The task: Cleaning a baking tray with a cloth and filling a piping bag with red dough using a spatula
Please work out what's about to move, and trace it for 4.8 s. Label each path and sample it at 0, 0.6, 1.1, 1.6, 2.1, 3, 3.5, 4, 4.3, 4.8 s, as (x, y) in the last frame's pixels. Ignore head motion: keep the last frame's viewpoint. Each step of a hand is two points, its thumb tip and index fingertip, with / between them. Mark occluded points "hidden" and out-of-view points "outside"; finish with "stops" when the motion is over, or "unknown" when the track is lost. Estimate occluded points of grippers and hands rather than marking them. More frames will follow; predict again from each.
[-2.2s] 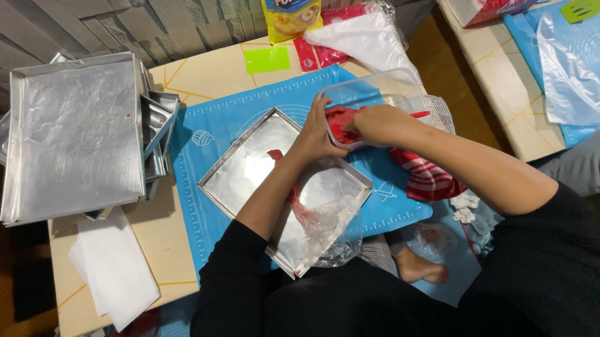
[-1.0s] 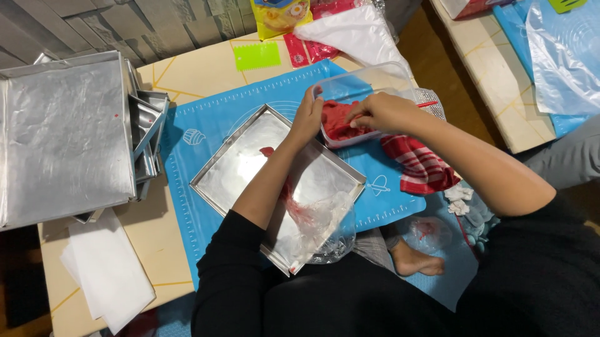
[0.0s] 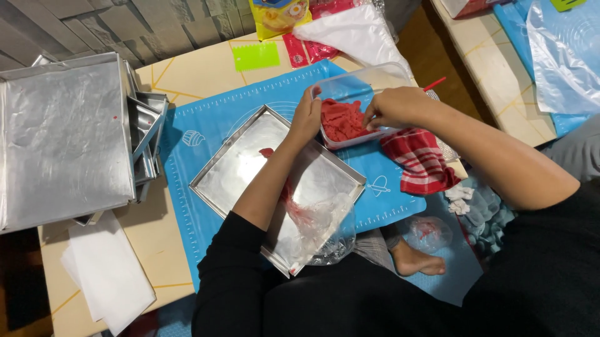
red spatula: (403, 105) (388, 112) (377, 98) (412, 92) (409, 111) (386, 107) (374, 102) (412, 94) (400, 103) (407, 89)
right hand: (369, 127)/(366, 126) (356, 114)/(352, 111) (351, 98)/(347, 95) (388, 121)/(386, 118) (375, 127)/(375, 125) (352, 110)/(351, 106) (344, 99)/(343, 97) (385, 112)/(380, 111) (369, 125)/(365, 123) (379, 93)/(373, 92)

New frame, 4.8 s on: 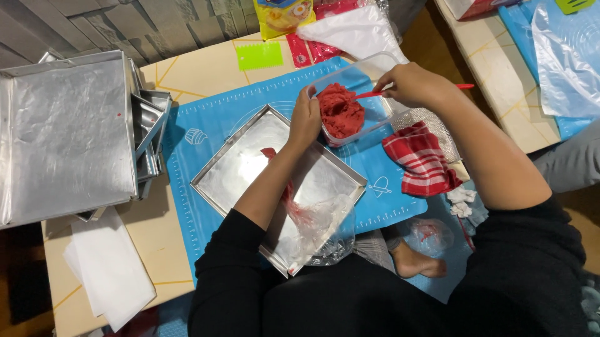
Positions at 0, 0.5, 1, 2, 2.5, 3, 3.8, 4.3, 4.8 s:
red spatula: (411, 91) (412, 100) (387, 107) (391, 107) (391, 107) (391, 107) (390, 103) (386, 98) (365, 129)
piping bag with red dough: (294, 206) (294, 206) (294, 206) (294, 206) (291, 207) (289, 206) (294, 182) (306, 165) (307, 164)
left hand: (315, 99)/(315, 87) (316, 99)/(315, 87) (315, 97)/(315, 87) (268, 179)/(265, 179) (292, 226)/(292, 215) (278, 205)/(279, 201) (317, 140)/(316, 149) (332, 129)/(318, 133) (335, 125)/(324, 124)
right hand: (382, 94)/(377, 94) (380, 111)/(371, 112) (363, 118)/(354, 115) (329, 145)/(325, 142) (304, 211)/(305, 210) (299, 211)/(299, 210) (388, 107)/(387, 94) (387, 104)/(372, 88) (367, 134)/(352, 113)

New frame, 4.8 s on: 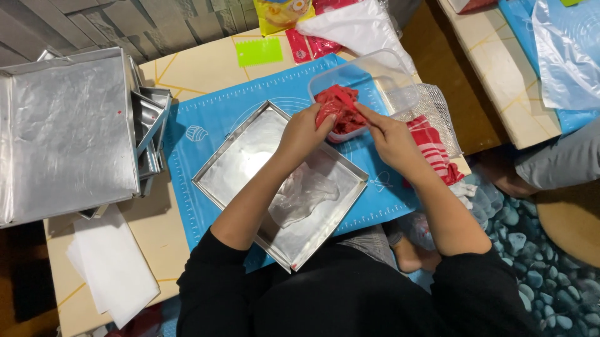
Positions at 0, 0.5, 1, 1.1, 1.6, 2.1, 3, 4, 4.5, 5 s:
red spatula: (367, 120) (370, 110) (369, 123) (363, 127) (363, 118) (357, 121) (350, 131) (369, 109) (366, 116) (359, 129)
piping bag with red dough: (309, 157) (307, 154) (308, 149) (310, 149) (311, 151) (312, 153) (282, 143) (296, 149) (301, 151) (301, 151)
left hand: (337, 117)/(325, 117) (330, 117)/(324, 104) (333, 113)/(327, 93) (337, 114)/(334, 92) (330, 120)/(324, 99) (334, 125)/(327, 108) (315, 108)/(316, 110) (320, 116)/(322, 106) (319, 118)/(323, 110) (316, 115)/(319, 110)
right hand: (370, 125)/(354, 105) (375, 120)/(356, 99) (377, 136)/(360, 117) (373, 141)/(356, 120) (369, 133)/(357, 113) (363, 133)/(351, 111) (355, 139)/(342, 122) (377, 123)/(367, 101) (375, 131)/(366, 112) (368, 145)/(357, 122)

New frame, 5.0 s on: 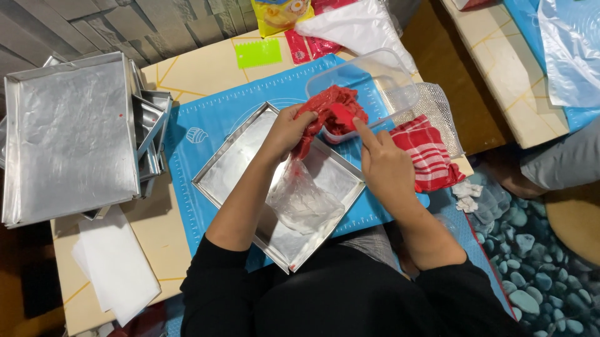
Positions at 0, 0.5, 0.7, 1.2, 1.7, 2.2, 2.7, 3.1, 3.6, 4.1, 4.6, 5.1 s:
red spatula: (357, 129) (352, 125) (376, 104) (390, 93) (404, 97) stops
piping bag with red dough: (301, 152) (302, 151) (300, 150) (286, 152) (289, 142) (289, 169) (313, 177) (319, 170) (279, 197) (282, 196) (276, 187) (276, 181)
left hand: (315, 115)/(318, 111) (319, 116)/(323, 112) (323, 117)/(321, 111) (313, 126)/(319, 113) (294, 109)/(294, 105) (277, 146)/(273, 138) (217, 170)/(210, 156) (199, 199)/(198, 195) (255, 171)/(251, 166) (282, 172)/(277, 173) (285, 169)/(275, 171) (250, 149)/(252, 152)
right hand: (367, 145)/(355, 122) (360, 141)/(349, 119) (383, 116)/(375, 95) (386, 100)/(379, 91) (343, 124)/(340, 120) (287, 181)/(293, 173) (295, 179)/(290, 158) (306, 172)/(299, 155) (283, 219)/(269, 180) (284, 197)/(285, 202) (283, 190)/(290, 195) (306, 164)/(303, 179)

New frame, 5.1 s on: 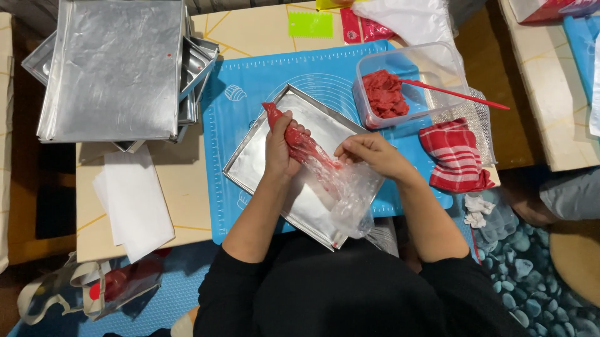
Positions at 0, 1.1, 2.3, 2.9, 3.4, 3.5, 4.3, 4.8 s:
piping bag with red dough: (309, 153) (310, 149) (321, 163) (295, 179) (284, 181) stops
left hand: (292, 115)/(291, 120) (312, 121)/(297, 116) (289, 128)/(295, 133) (267, 162)/(276, 165) (254, 166)/(266, 169) (253, 166)/(266, 171) (250, 165)/(261, 169) (251, 165)/(261, 170)
right hand: (344, 141)/(337, 155) (318, 155)/(328, 134) (336, 152)/(327, 167) (280, 198)/(281, 184) (271, 198)/(275, 183) (271, 198)/(275, 183) (276, 195)/(275, 180) (283, 199)/(279, 183)

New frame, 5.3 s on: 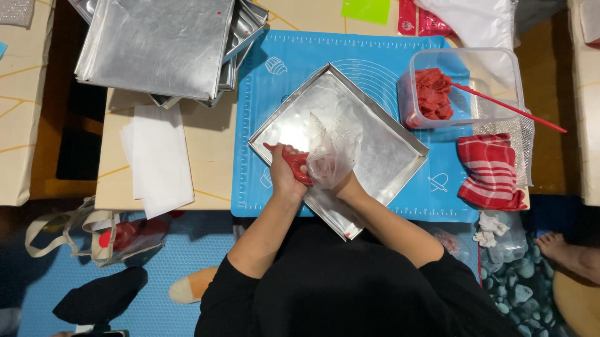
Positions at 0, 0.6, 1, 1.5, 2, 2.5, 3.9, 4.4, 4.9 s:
red spatula: (507, 107) (507, 107) (507, 107) (507, 107) (507, 107) (507, 107) (407, 106) (320, 133) (319, 136)
piping bag with red dough: (307, 165) (314, 170) (318, 174) (323, 180) (326, 183) (333, 182) (340, 192) (339, 197) (342, 203)
left hand: (281, 144)/(289, 150) (286, 150)/(292, 155) (289, 154)/(296, 160) (293, 159)/(301, 166) (296, 162)/(304, 168) (294, 164)/(301, 170) (310, 165)/(311, 171) (314, 171)/(312, 174) (319, 176)/(316, 179)
right hand: (305, 182)/(302, 166) (308, 186)/(303, 170) (313, 192)/(308, 176) (316, 195)/(309, 180) (319, 198)/(313, 183) (346, 199)/(346, 170) (442, 90)/(441, 94) (336, 112)/(337, 111) (333, 117)/(333, 115)

